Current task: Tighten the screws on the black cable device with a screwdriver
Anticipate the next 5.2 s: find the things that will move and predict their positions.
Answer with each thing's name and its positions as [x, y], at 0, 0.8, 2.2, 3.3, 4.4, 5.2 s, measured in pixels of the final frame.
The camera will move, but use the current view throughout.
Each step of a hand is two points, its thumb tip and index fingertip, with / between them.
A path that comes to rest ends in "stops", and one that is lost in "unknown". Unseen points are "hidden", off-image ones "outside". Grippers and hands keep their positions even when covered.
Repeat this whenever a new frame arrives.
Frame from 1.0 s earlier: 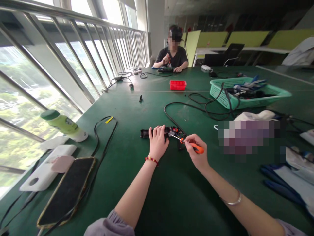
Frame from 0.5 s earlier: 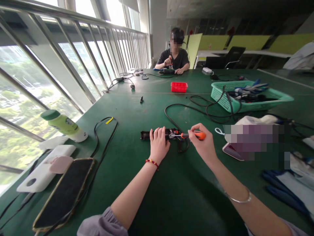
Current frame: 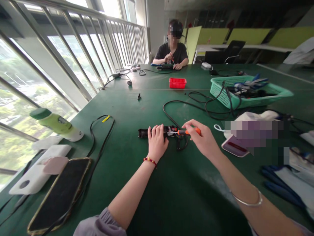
orange and black screwdriver: [187, 132] [189, 130] [191, 143] [188, 147] [189, 146] [190, 144]
right hand: [186, 126]/[184, 130] [190, 127]/[188, 129] [196, 146]/[200, 137] [191, 148]/[190, 145] [189, 149]/[195, 141] [189, 148]/[193, 138]

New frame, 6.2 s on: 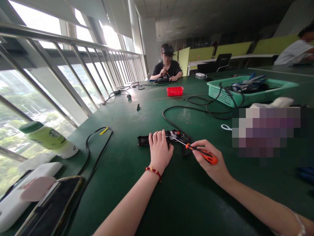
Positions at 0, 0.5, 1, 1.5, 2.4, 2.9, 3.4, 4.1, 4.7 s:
orange and black screwdriver: [194, 149] [194, 149] [195, 149] [191, 149] [176, 171] [200, 181] [199, 184] stops
black cable device: [161, 139] [162, 139] [161, 139] [161, 139] [161, 138] [160, 140] [130, 142] [101, 143] [171, 145]
left hand: [169, 143]/[165, 131] [169, 142]/[165, 131] [169, 142]/[165, 131] [169, 143]/[164, 131] [169, 142]/[165, 131] [165, 145]/[162, 137] [141, 142]/[136, 143] [110, 145]/[105, 141] [170, 153]/[170, 145]
right hand: [192, 151]/[192, 149] [193, 153]/[193, 144] [193, 152]/[196, 139] [193, 150]/[201, 134] [183, 176]/[171, 176] [180, 232]/[183, 223] unknown

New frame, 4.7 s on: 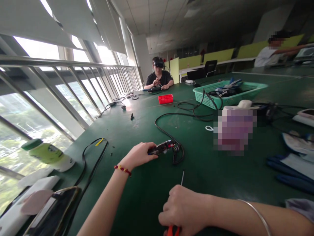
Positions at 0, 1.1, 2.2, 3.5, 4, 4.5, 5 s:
orange and black screwdriver: [182, 183] [182, 183] [181, 184] hidden hidden [173, 188] [188, 182]
black cable device: [158, 149] [155, 141] stops
left hand: [157, 156]/[157, 150] [109, 156]/[113, 147] [156, 163]/[162, 164] [166, 156]/[167, 158] [162, 144]/[163, 143] [160, 139]/[161, 140] [158, 146]/[160, 141]

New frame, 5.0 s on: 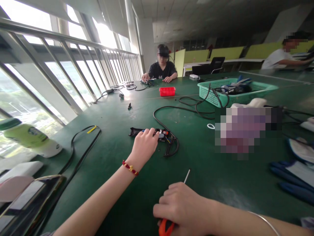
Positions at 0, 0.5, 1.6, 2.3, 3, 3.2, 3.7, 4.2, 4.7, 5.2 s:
orange and black screwdriver: [185, 182] [185, 182] [185, 182] [171, 110] [172, 121] [172, 121] [171, 122] [169, 125] stops
left hand: [155, 139]/[158, 135] [156, 155]/[160, 156] [163, 137]/[165, 137] [162, 138]/[159, 128] stops
right hand: outside/[160, 218] outside/[162, 220] outside/[162, 220] [169, 103]/[174, 100] [170, 118]/[173, 118] [169, 117]/[173, 119] [167, 116]/[172, 119] [165, 121]/[167, 124] [167, 119]/[169, 121] [167, 119]/[170, 121]

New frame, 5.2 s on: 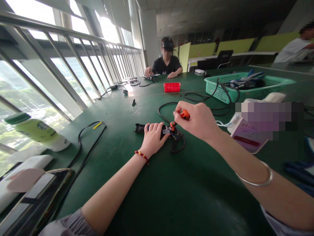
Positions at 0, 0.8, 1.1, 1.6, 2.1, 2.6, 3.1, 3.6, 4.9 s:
left hand: [169, 134]/[164, 125] [169, 133]/[165, 125] [167, 132]/[164, 126] [162, 132]/[164, 125] stops
right hand: [175, 114]/[177, 116] [174, 113]/[175, 114] [173, 119]/[172, 110] [169, 119]/[173, 117] [168, 119]/[168, 113] [171, 121]/[167, 110] [169, 118]/[169, 114] [169, 119]/[169, 116] [172, 121]/[168, 106]

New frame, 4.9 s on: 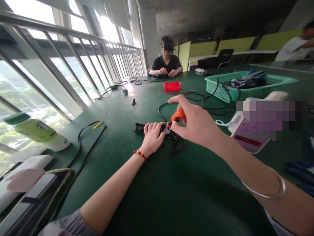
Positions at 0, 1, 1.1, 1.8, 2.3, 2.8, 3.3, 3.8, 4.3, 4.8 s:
right hand: [171, 121]/[168, 105] [170, 122]/[172, 101] [169, 118]/[172, 112] [167, 116]/[173, 112] [170, 119]/[171, 109] [169, 122]/[170, 106] [166, 121]/[169, 113] [167, 116]/[172, 113] [167, 117]/[171, 114] [167, 122]/[168, 110]

